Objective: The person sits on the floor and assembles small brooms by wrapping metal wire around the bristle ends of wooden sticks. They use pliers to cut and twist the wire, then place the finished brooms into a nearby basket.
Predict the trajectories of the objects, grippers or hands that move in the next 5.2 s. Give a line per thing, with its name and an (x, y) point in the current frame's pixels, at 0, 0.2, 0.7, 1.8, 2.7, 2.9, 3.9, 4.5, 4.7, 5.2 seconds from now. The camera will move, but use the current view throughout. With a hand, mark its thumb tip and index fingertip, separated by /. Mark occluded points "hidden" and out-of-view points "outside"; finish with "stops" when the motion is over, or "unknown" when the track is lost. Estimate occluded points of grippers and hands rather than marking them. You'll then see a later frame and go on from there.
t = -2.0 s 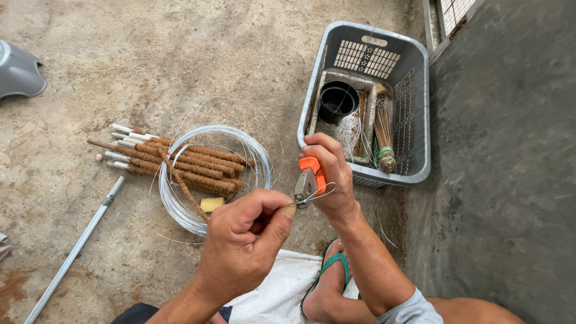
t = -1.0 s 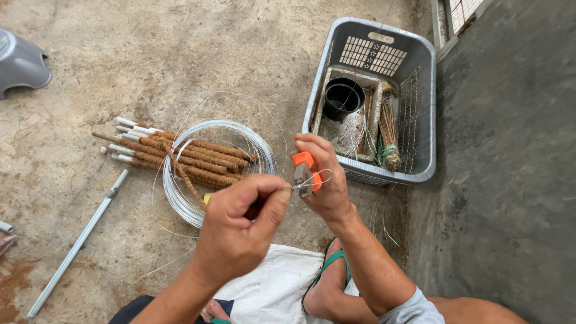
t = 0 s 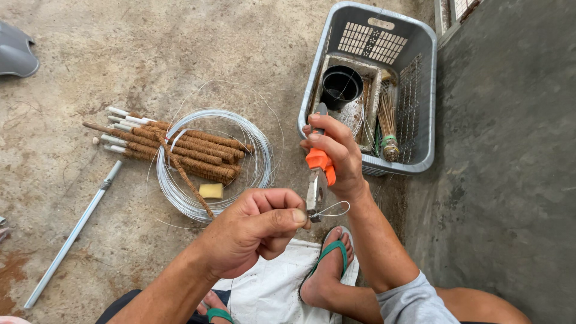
orange-handled pliers: (319, 165) (322, 163) (328, 168) (320, 165) (311, 160) (306, 158) (324, 159) (323, 161) (321, 164) (308, 152)
wire piece with looped end: (307, 216) (312, 220) (319, 227) (309, 210) (298, 191) (293, 185) (309, 206) (311, 206) (309, 204) (288, 178)
left hand: (295, 214)/(297, 222) (302, 218)/(302, 225) (312, 223)/(310, 232) (302, 209)/(302, 213) (295, 196)/(298, 192) (286, 190)/(291, 188) (301, 207)/(300, 213) (303, 206)/(303, 211) (301, 204)/(304, 206) (280, 181)/(284, 184)
right hand: (302, 146)/(313, 138) (306, 141)/(317, 137) (308, 136)/(322, 139) (303, 137)/(314, 135) (298, 147)/(306, 129) (295, 146)/(303, 126) (311, 133)/(322, 128) (310, 132)/(321, 132) (306, 138)/(320, 134) (291, 145)/(297, 124)

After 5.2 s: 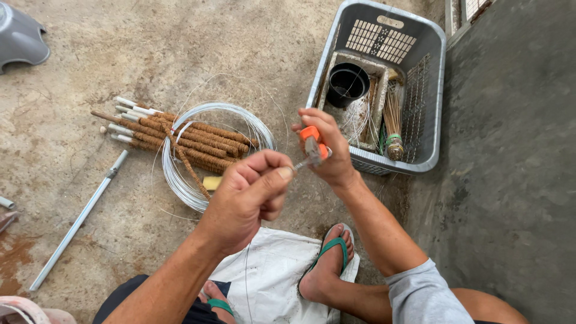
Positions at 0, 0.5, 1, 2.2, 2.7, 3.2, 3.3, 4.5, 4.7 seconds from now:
orange-handled pliers: (313, 145) (268, 230) (279, 233) stops
wire piece with looped end: (292, 169) (268, 153) (273, 153) (299, 144) (317, 141) (337, 140) (331, 122) (363, 128) (360, 129)
left hand: (284, 172)/(288, 175) (264, 158)/(266, 159) (267, 159)/(268, 156) (282, 164)/(286, 165) (281, 168)/(287, 168) (297, 174)/(299, 173) (295, 162)/(300, 163) (300, 216)/(296, 205) (299, 218)/(296, 208)
right hand: (296, 139)/(303, 118) (275, 233)/(271, 218) (263, 171)/(258, 171) (335, 124)/(336, 115) (391, 95)/(394, 89) (420, 82)/(423, 76) (380, 90)/(371, 89) (380, 106)/(377, 110) (411, 83)/(401, 98)

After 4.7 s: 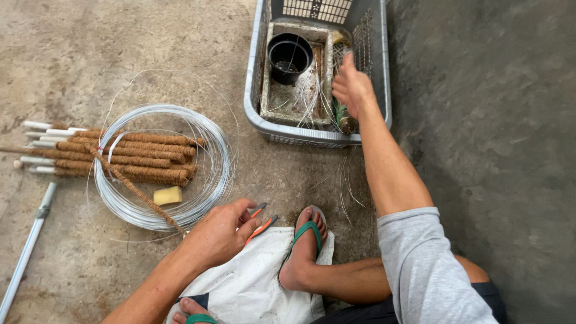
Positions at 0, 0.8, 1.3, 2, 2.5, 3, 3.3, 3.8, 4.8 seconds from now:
coil of silver wire: (163, 167) (163, 167) (163, 167) (163, 167) (163, 167) (163, 167) (160, 167) (147, 159) (143, 158)
thin fiber-wrapped stick: (137, 190) (137, 190) (137, 190) (137, 190) (137, 190) (123, 192) (127, 190) (186, 218) (189, 257)
loose thin wire strands: (347, 182) (347, 182) (344, 167) (346, 160) (340, 175) stops
left hand: (258, 222)/(255, 210) (256, 233)/(248, 228) (258, 235)/(247, 230) (155, 175)/(143, 164) (81, 189)/(65, 181) (108, 175)/(85, 171) (114, 166)/(105, 171) (102, 139)/(101, 139) (114, 135)/(116, 138)
right hand: (352, 48)/(346, 65) (333, 155)/(356, 151) (352, 156)/(350, 161) (324, 167)/(326, 166) (255, 168)/(257, 164) (164, 227)/(166, 216) (175, 222)/(170, 202) (224, 225)/(216, 223) (229, 215)/(229, 214)

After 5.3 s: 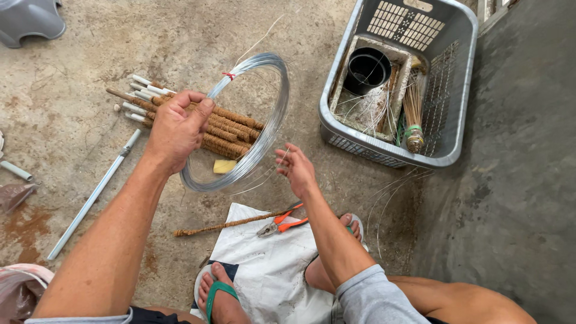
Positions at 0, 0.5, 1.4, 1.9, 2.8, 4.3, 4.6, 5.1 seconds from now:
coil of silver wire: (235, 121) (227, 126) (228, 143) (226, 146) (224, 148) (220, 137) (223, 133) (230, 129)
left hand: (210, 104)/(211, 106) (200, 105)/(202, 109) (212, 120)/(215, 128) (212, 120)/(213, 129) (216, 125)/(215, 133) (207, 108)/(206, 108) (207, 102)/(205, 104) (224, 101)/(213, 101)
right hand: (285, 148)/(283, 137) (302, 139)/(298, 132) (320, 121)/(320, 119) (380, 100)/(381, 101) (322, 111)/(323, 110) (427, 56)/(431, 55) (443, 50)/(449, 47) (459, 43)/(466, 47)

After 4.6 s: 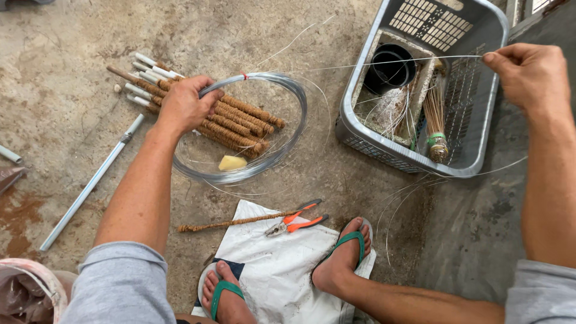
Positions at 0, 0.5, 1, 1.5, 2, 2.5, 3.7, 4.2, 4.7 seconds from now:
coil of silver wire: (239, 128) (246, 125) (243, 120) (226, 130) (230, 140) stops
thin fiber-wrapped stick: (239, 221) (239, 221) (239, 221) (239, 221) (239, 221) (239, 221) (241, 223) (239, 234) (235, 139)
left hand: (223, 92)/(219, 94) (241, 92)/(227, 91) (217, 74)/(213, 66) (186, 101)/(176, 79) (241, 139)/(242, 103) (195, 134)/(193, 131) (116, 142)/(126, 130) (122, 137)/(136, 129) (157, 139)/(161, 123)
right hand: (485, 56)/(491, 54) (504, 50)/(509, 55) (488, 86)/(489, 88) (413, 143)/(395, 140) (325, 168)/(316, 166) (304, 133)/(299, 127) (245, 241)/(234, 226) (251, 238)/(241, 230) (260, 185)/(257, 158)

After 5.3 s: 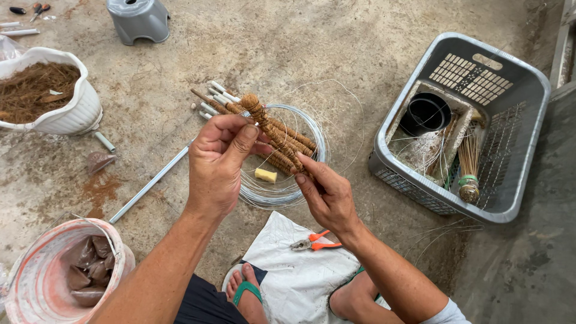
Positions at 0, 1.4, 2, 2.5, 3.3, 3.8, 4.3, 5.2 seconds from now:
thin fiber-wrapped stick: (278, 141) (277, 143) (279, 147) (263, 146) (197, 112) (191, 113) (193, 119) (195, 120)
left hand: (251, 131)/(251, 125) (248, 130)/(240, 126) (251, 131)/(254, 104) (215, 105)/(228, 95) (105, 90)/(114, 84) (104, 89)/(123, 88) (101, 96)/(123, 97) (106, 91)/(115, 81)
right hand: (298, 179)/(298, 155) (307, 183)/(302, 161) (309, 185)/(302, 166) (301, 192)/(297, 184) (306, 166)/(316, 141) (307, 163)/(308, 165) (305, 167)/(301, 159) (303, 171)/(301, 165)

